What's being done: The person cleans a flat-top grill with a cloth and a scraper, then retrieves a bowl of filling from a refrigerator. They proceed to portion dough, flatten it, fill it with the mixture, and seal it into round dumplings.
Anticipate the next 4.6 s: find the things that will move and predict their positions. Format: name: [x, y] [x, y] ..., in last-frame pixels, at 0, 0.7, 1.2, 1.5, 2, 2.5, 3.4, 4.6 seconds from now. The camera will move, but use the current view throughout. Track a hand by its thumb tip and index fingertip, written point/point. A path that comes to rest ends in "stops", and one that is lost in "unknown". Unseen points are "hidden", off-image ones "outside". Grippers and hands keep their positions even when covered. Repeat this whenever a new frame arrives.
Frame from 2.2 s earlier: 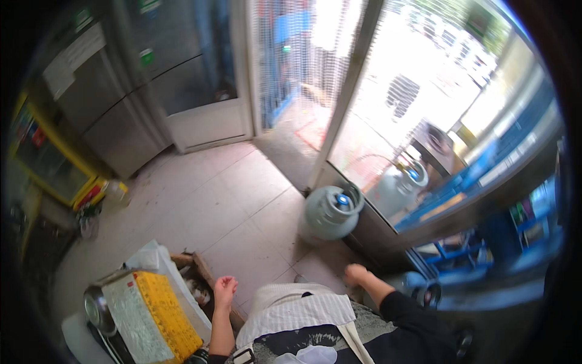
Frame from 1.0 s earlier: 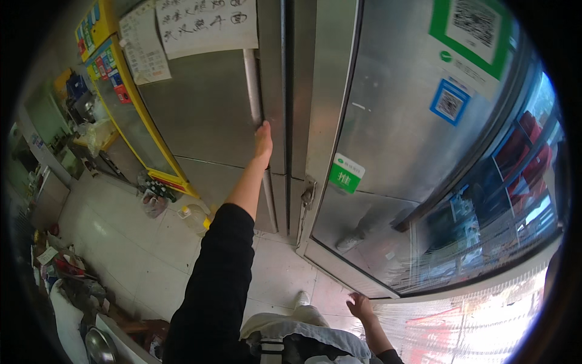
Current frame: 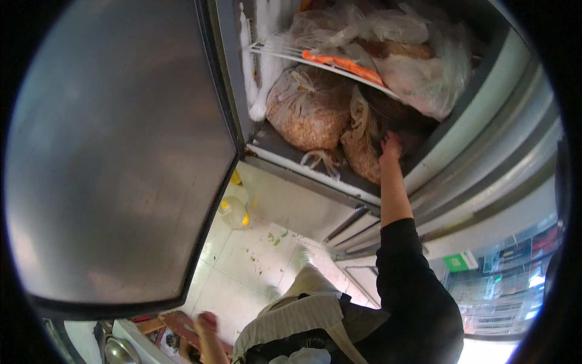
stainless steel refrigerator door: [114, 159] [114, 159] [114, 159] [114, 159] [114, 159] [187, 123] hidden hidden
steel bowl of brown filling: [400, 116] [383, 106] [317, 146] [220, 305] outside [105, 338] hidden hidden
metal spoon: hidden hidden [297, 151] [218, 322] outside [125, 343] outside hidden
left hand: [201, 307]/[201, 307] [362, 93]/[360, 94] [291, 155]/[289, 152] [229, 321]/[228, 311] outside [131, 345]/[128, 341] outside unknown
right hand: [390, 130]/[390, 131] [407, 136]/[405, 136] [384, 180]/[379, 175] [320, 282]/[314, 274] [187, 327]/[180, 324] [140, 284]/[136, 280] outside unknown

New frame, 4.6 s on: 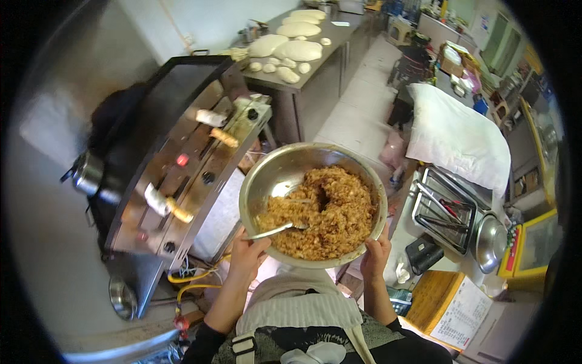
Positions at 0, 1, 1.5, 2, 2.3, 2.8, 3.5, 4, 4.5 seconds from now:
steel bowl of brown filling: [313, 205] [351, 32] [341, 26] [341, 20] stops
metal spoon: [275, 231] [338, 38] [337, 29] [340, 21] stops
small dough piece: [287, 75] [287, 75] [287, 75] [328, 69] [329, 63] [327, 55] [329, 63] [336, 66] [331, 62]
left hand: [268, 249]/[268, 236] [337, 38]/[335, 38] [338, 27]/[334, 31] [327, 41]/[323, 39] [323, 45]/[321, 43] [327, 45]/[326, 44] [321, 43]/[319, 44] [332, 49]/[324, 45] [339, 50]/[326, 45]
right hand: [368, 241]/[378, 218] [380, 42]/[377, 41] [367, 36]/[366, 36] [352, 43]/[346, 42] [331, 48]/[322, 46] [329, 46]/[319, 45] [328, 42]/[321, 39] [326, 48]/[319, 48] [336, 45]/[326, 41]

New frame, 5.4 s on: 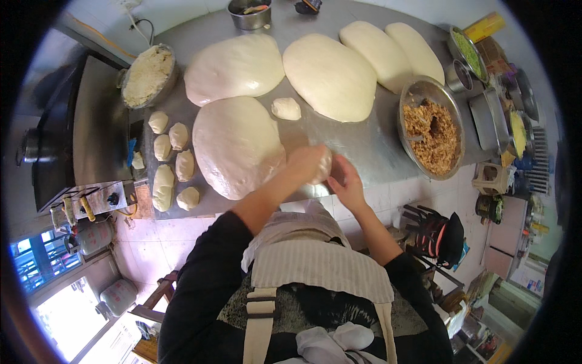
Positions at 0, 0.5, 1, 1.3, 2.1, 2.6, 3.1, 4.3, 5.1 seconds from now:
metal spoon: [414, 138] [414, 138] [414, 138] [412, 141] [440, 149] [419, 162] [420, 159] [404, 149] [426, 149]
small dough piece: [317, 166] [328, 179] [378, 171] [389, 162] [402, 150] [407, 150] [406, 148] [401, 145] [389, 125]
left hand: [320, 164]/[317, 157] [325, 154]/[339, 160] [348, 134]/[383, 145] [368, 141]/[386, 144] [398, 140]/[397, 135] [397, 134]/[403, 133] [392, 128]/[403, 130] [382, 123]/[400, 130] [369, 107]/[387, 112]
right hand: [326, 182]/[331, 162] [338, 171]/[345, 162] [378, 152]/[385, 135] [410, 146]/[416, 142] [446, 168]/[445, 159] [423, 171]/[423, 161] [424, 179]/[423, 169] [411, 173]/[412, 153] [430, 173]/[430, 159]

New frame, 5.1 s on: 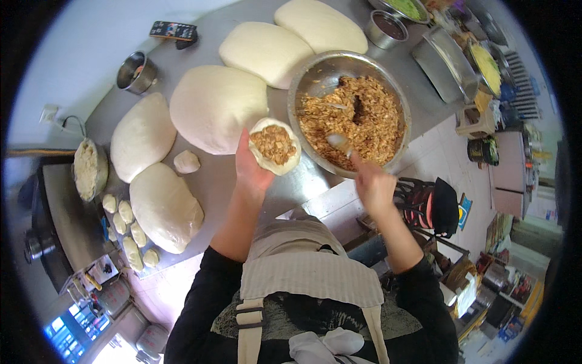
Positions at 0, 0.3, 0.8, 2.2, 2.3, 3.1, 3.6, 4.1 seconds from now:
small dough piece: [274, 146] [292, 171] [223, 234] [156, 275] [166, 275] [187, 258] [167, 258] [154, 263]
left hand: [251, 132]/[276, 125] [260, 154]/[287, 146] [232, 267]/[200, 202] [160, 284]/[156, 252] [175, 283]/[169, 253] [177, 266]/[170, 261] [184, 278]/[165, 230] [160, 260]/[155, 242]
right hand: [359, 174]/[352, 157] [313, 184]/[309, 148] [240, 276]/[215, 201] [189, 326]/[152, 215] [185, 319]/[149, 234] [186, 268]/[173, 253] [169, 271]/[147, 227] [143, 279]/[130, 260]

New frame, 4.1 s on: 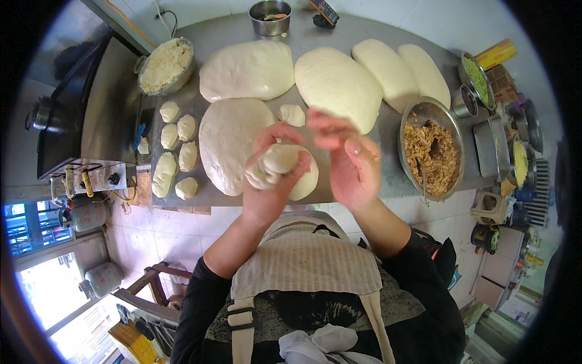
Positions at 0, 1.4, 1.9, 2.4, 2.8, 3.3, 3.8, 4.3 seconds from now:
small dough piece: [286, 170] [327, 186] [350, 198] [328, 167] [317, 172] [330, 159] [299, 119] [299, 119]
small dough piece: [291, 115] [291, 115] [291, 115] [291, 115] [291, 115] [296, 123] [286, 154] [316, 167]
left hand: [309, 168]/[306, 150] [344, 167]/[350, 134] [357, 178]/[361, 162] [333, 175]/[332, 168] [320, 161]/[323, 143] [298, 132]/[298, 114] [274, 151]/[292, 147] [324, 166]/[325, 145]
right hand: [326, 167]/[308, 141] [347, 168]/[330, 166] [363, 179]/[354, 177] [338, 157]/[331, 148] [318, 170]/[312, 150] [319, 154]/[328, 139] [288, 157]/[286, 141] [312, 158]/[309, 147]

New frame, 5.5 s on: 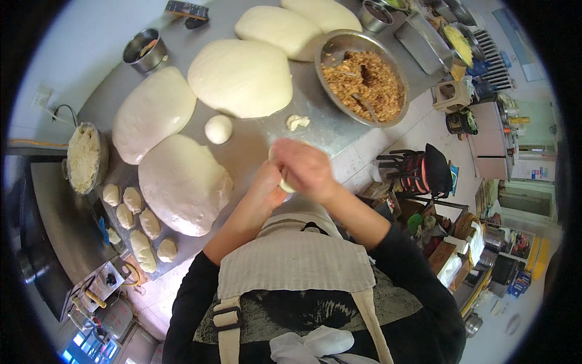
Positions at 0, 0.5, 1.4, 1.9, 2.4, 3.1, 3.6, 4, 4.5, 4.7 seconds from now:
metal spoon: [367, 107] [366, 111] [358, 103] [337, 116] [348, 120] [350, 135] [352, 133] [332, 124] [347, 98] [347, 98]
small dough piece: [286, 173] [328, 133] [335, 114] [331, 111] [334, 114] [328, 114] [335, 117] [329, 116] [359, 120] [356, 142]
left hand: [281, 148]/[294, 145] [330, 144]/[330, 119] [328, 105]/[329, 101] [314, 95]/[330, 91] [309, 97]/[326, 94] [303, 101]/[324, 96] [307, 106]/[328, 100] [302, 100]/[320, 95] [336, 99]/[355, 98] [360, 187]/[337, 120]
right hand: [284, 163]/[284, 145] [382, 139]/[383, 127] [367, 106]/[360, 101] [354, 134]/[349, 116] [369, 125]/[364, 115] [358, 138]/[354, 120] [359, 134]/[353, 118] [360, 142]/[352, 123] [351, 148]/[345, 100] [383, 176]/[331, 116]

